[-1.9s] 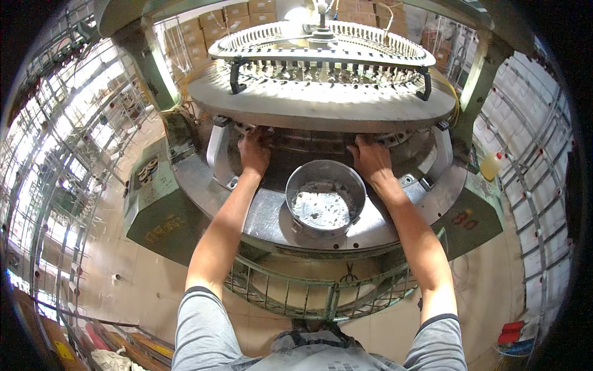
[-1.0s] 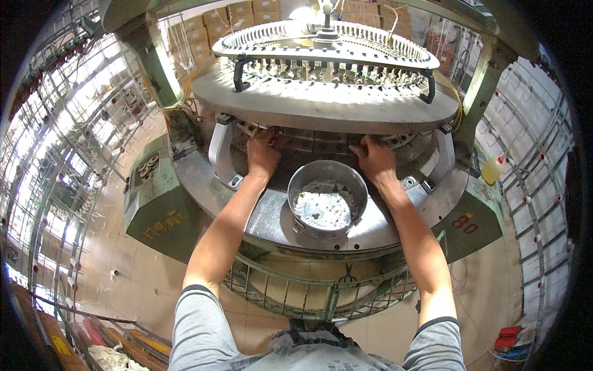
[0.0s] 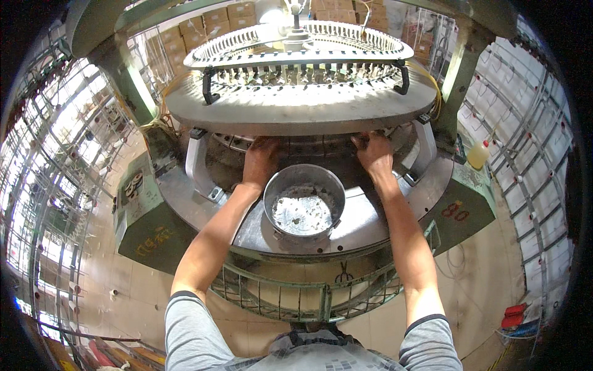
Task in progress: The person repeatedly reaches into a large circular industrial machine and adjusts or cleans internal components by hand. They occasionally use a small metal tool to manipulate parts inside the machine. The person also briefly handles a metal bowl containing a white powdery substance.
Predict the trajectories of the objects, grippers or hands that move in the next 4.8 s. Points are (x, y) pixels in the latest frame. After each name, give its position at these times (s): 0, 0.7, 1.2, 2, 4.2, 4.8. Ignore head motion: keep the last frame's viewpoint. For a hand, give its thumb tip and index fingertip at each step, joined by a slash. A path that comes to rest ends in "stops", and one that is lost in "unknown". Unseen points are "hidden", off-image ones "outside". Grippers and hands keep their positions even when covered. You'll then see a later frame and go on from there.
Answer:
round metal bowl: (304, 201) (304, 201) (304, 201) (451, 155) stops
small dark cleaning tool: (278, 148) (276, 148) hidden hidden (292, 143) (247, 143)
left hand: (281, 154)/(280, 141) (278, 152)/(277, 143) (275, 152)/(274, 143) (287, 153)/(281, 145) (294, 150)/(297, 142) (251, 142)/(242, 132)
right hand: (354, 140)/(362, 135) (358, 140)/(364, 136) (316, 166)/(324, 167) (470, 160)/(471, 168) (313, 149)/(318, 144) (331, 148)/(335, 144)

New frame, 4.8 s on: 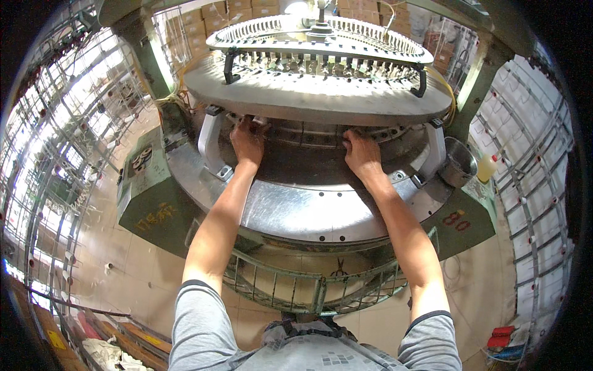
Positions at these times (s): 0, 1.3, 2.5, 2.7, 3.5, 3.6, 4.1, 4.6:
small dark cleaning tool: (260, 127) (258, 127) (244, 125) (248, 127) (244, 126) stops
left hand: (265, 126)/(257, 116) (264, 126)/(258, 122) (249, 118)/(246, 116) (252, 122)/(245, 117) (248, 122)/(240, 120) stops
right hand: (342, 142)/(347, 138) (341, 140)/(348, 137) (357, 141)/(365, 140) (352, 140)/(362, 138) (371, 139)/(378, 137) (368, 136)/(375, 135) (368, 136)/(376, 135) (385, 136)/(387, 132)

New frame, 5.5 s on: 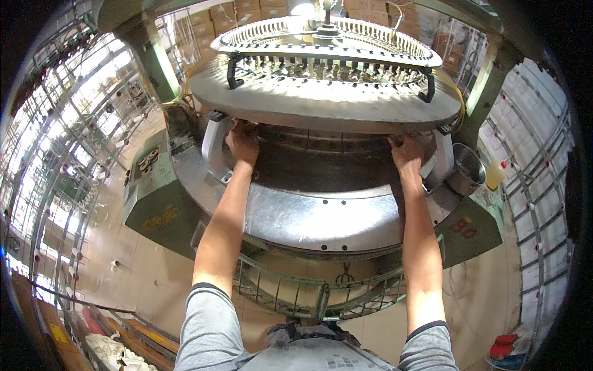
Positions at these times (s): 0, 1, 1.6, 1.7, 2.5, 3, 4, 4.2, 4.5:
small dark cleaning tool: (250, 129) (245, 115) (244, 114) (243, 114) (244, 114) (245, 117) (238, 108) (236, 111) (242, 114)
left hand: (251, 126)/(250, 119) (248, 120)/(247, 114) (245, 119)/(245, 113) (245, 118)/(245, 112) (245, 120)/(247, 113) (245, 120)/(246, 114) (238, 116)/(239, 105) (237, 115)/(238, 104) (245, 116)/(242, 107)
right hand: (392, 139)/(396, 141) (263, 127)/(264, 120) (269, 131)/(270, 123) (269, 131)/(269, 124) (263, 124)/(268, 122) (272, 129)/(274, 123) (281, 135)/(287, 128) (286, 137)/(290, 135) (283, 136)/(292, 130)

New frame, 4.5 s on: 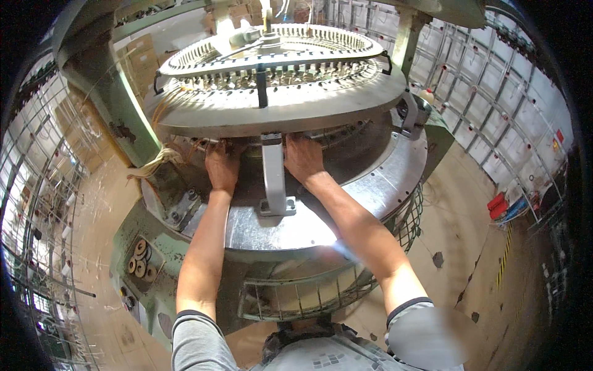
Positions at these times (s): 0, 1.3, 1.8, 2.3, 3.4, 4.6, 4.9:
small dark cleaning tool: (232, 146) (198, 244) (97, 312) (80, 196) (169, 118) (195, 117) (194, 118)
left hand: (235, 147)/(228, 138) (205, 259)/(197, 243) (107, 318)/(97, 306) (85, 200)/(82, 188) (169, 119)/(171, 114) (195, 119)/(197, 115) (194, 119)/(195, 114)
right hand: (286, 148)/(291, 140) (323, 137)/(334, 135) (240, 233)/(249, 240) (234, 245)/(241, 254) (244, 148)/(245, 154) (237, 158)/(242, 165) (223, 150)/(230, 153)

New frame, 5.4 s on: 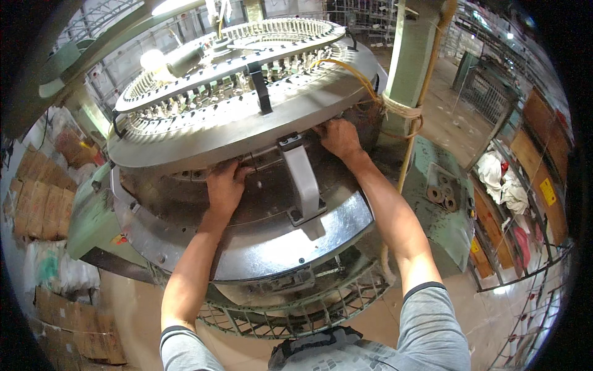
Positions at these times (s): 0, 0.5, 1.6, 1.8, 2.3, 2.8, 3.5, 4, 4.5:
small dark cleaning tool: (244, 168) (243, 163) (223, 169) (227, 166) stops
left hand: (245, 169)/(240, 161) (247, 167)/(243, 160) (229, 171)/(225, 165) stops
right hand: (319, 129)/(324, 128) (318, 128)/(323, 124) (308, 138)/(309, 127) (313, 137)/(309, 127) (326, 132)/(320, 125) (314, 140)/(312, 134) (307, 145)/(303, 131) (308, 143)/(306, 133) (291, 154)/(288, 144)

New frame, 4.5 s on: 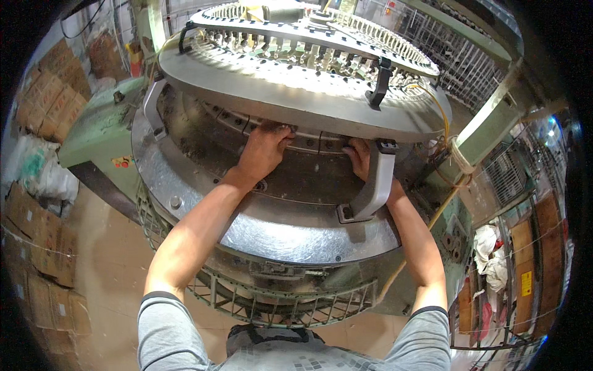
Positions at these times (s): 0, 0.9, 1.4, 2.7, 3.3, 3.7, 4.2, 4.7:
small dark cleaning tool: (289, 134) (273, 133) (268, 128) (276, 128) (277, 128) (260, 122) (241, 111) (239, 110)
left hand: (288, 141)/(288, 132) (275, 139)/(273, 127) (271, 134)/(270, 126) (278, 136)/(275, 129) (276, 137)/(276, 131) (259, 131)/(257, 124) (244, 120)/(242, 112) (237, 118)/(239, 111)
right hand: (349, 152)/(350, 141) (345, 150)/(345, 138) (411, 168)/(415, 159) (332, 143)/(343, 140) (329, 139)/(342, 138) (332, 143)/(339, 139) (275, 144)/(279, 134) (266, 132)/(273, 124)

